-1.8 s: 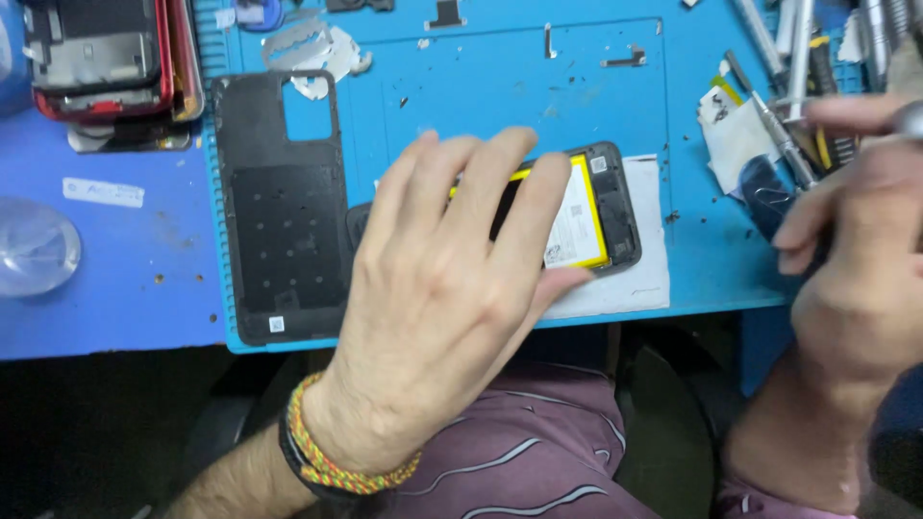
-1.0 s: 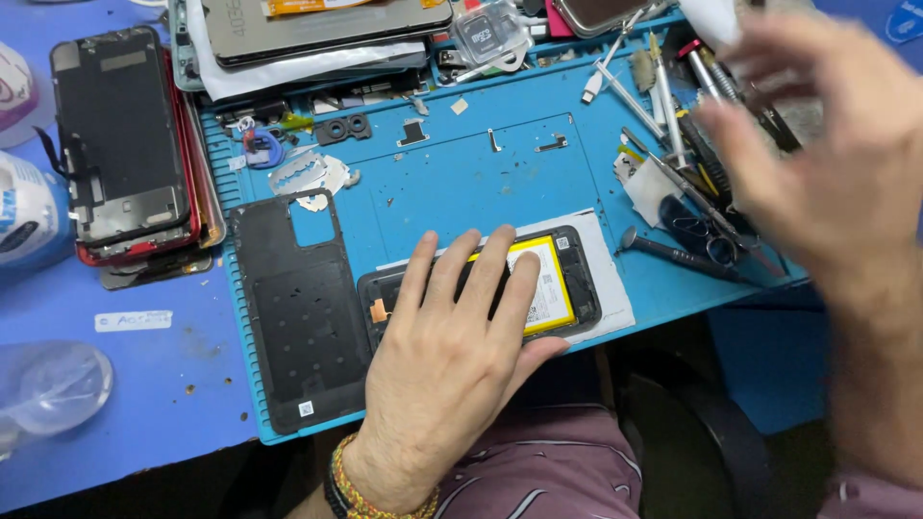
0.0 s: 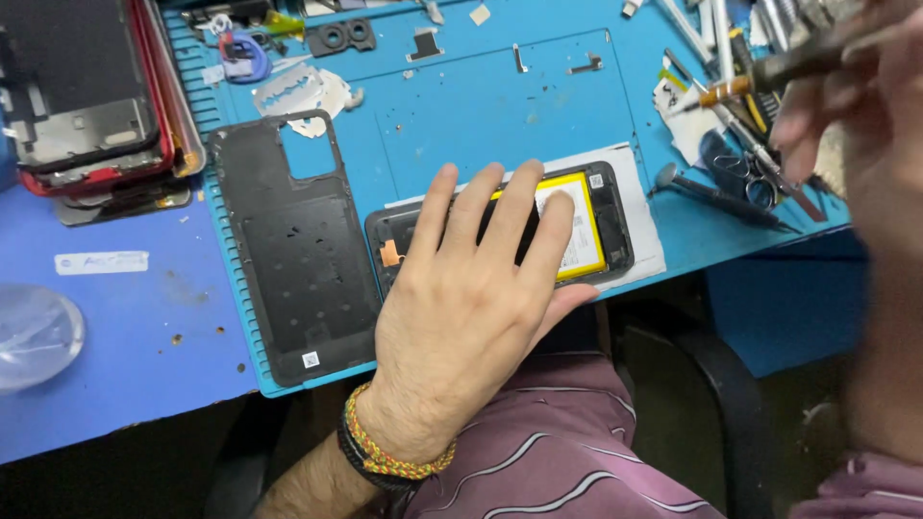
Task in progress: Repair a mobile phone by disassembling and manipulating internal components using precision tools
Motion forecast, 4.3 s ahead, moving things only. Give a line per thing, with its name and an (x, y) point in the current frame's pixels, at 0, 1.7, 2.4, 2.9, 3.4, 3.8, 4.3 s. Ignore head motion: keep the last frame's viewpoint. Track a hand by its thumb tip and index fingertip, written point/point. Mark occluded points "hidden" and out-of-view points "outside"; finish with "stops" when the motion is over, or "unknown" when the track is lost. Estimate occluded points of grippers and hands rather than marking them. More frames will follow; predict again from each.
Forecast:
slim black precision screwdriver: (725, 199) (725, 199) (725, 199) (725, 199) (738, 192) (751, 186) (745, 185)
left hand: (586, 289)/(551, 205) (251, 240)/(240, 255) (428, 270)/(400, 230) (607, 273)/(553, 194) (609, 250)/(547, 185) (608, 247)/(546, 178) (667, 235)/(624, 156)

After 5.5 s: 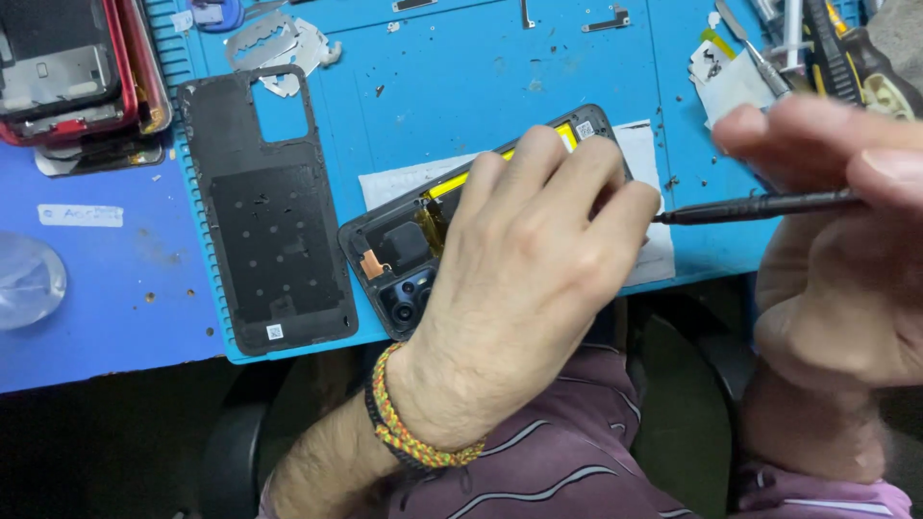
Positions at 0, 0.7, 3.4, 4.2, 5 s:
opened smartphone with yellow-edged battery: (490, 223) (484, 222) (546, 217) (531, 221) (516, 226)
slim black precision screwdriver: (779, 205) (765, 199) (690, 253) (578, 152) (481, 147)
left hand: (615, 198)/(612, 214) (622, 193)/(618, 247) (535, 320)/(484, 140) (501, 315)/(378, 150) (552, 259)/(443, 111)
right hand: (855, 230)/(862, 173) (868, 202)/(825, 169) (840, 226)/(770, 214) (716, 135)/(669, 96) (559, 129)/(581, 124)

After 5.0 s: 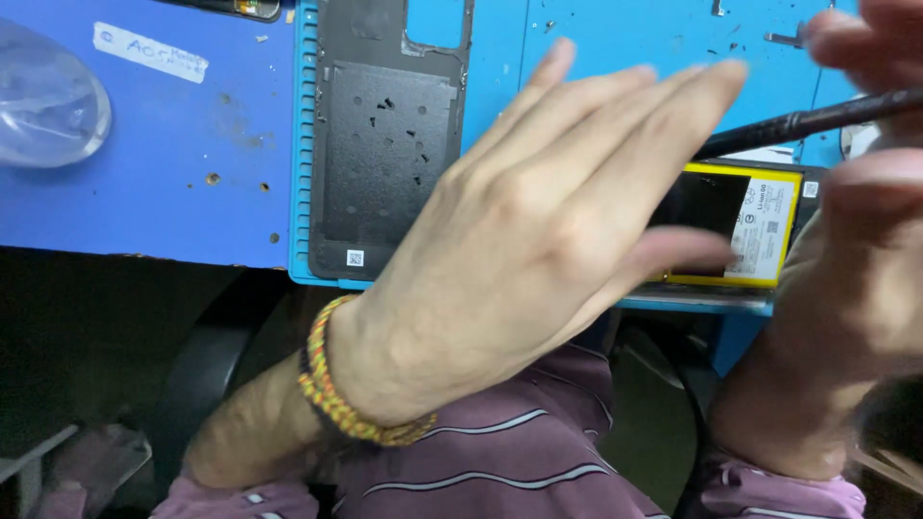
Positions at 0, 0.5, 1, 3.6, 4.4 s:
opened smartphone with yellow-edged battery: (678, 219) (694, 225) (690, 234) (687, 241) (675, 253)
slim black precision screwdriver: (808, 123) (802, 109) (736, 149) (908, 216) (857, 263)
left hand: (717, 263)/(730, 71) (770, 185)/(762, 88) (752, 187)/(716, 133) (627, 335)/(648, 157) (631, 321)/(647, 185)
right hand: (844, 131)/(821, 134) (834, 87)/(884, 33) (780, 90)/(864, 65) (904, 223)/(882, 189) outside

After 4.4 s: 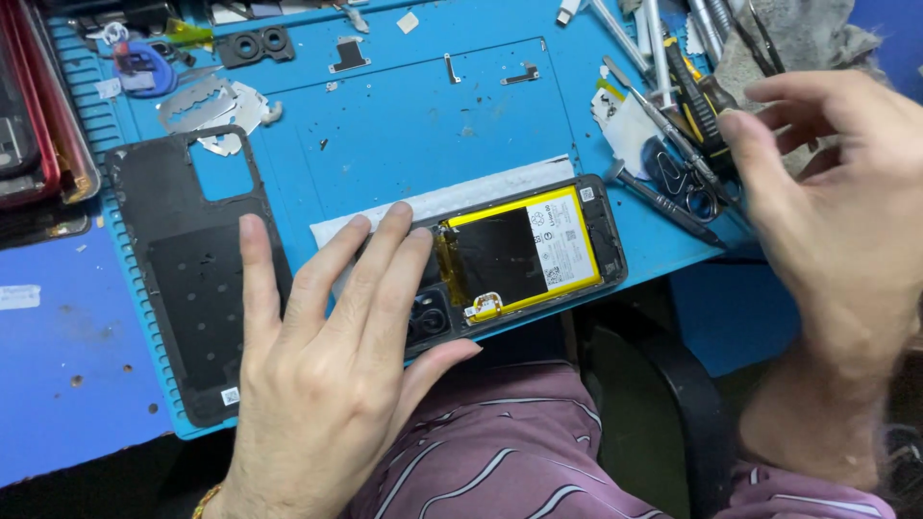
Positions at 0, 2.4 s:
left hand: (481, 338)/(419, 231) (465, 346)/(402, 240)
right hand: (736, 109)/(752, 90) (543, 210)/(563, 147)

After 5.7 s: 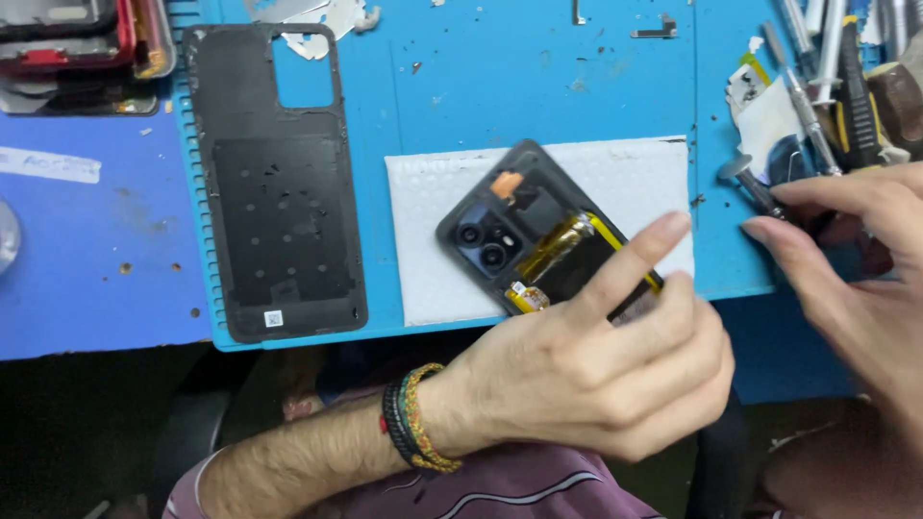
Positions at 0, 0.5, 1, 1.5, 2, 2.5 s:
opened smartphone with yellow-edged battery: (570, 267) (509, 266) (528, 238) (567, 227) (563, 231) (562, 236)
slim black precision screwdriver: (767, 200) (791, 197) (821, 194) (804, 236) (810, 221) (784, 235)
left hand: (703, 355)/(707, 333) (506, 424)/(509, 399) (568, 312)/(557, 263) (577, 253)/(624, 220) (547, 250)/(628, 224) (754, 254)/(804, 194)

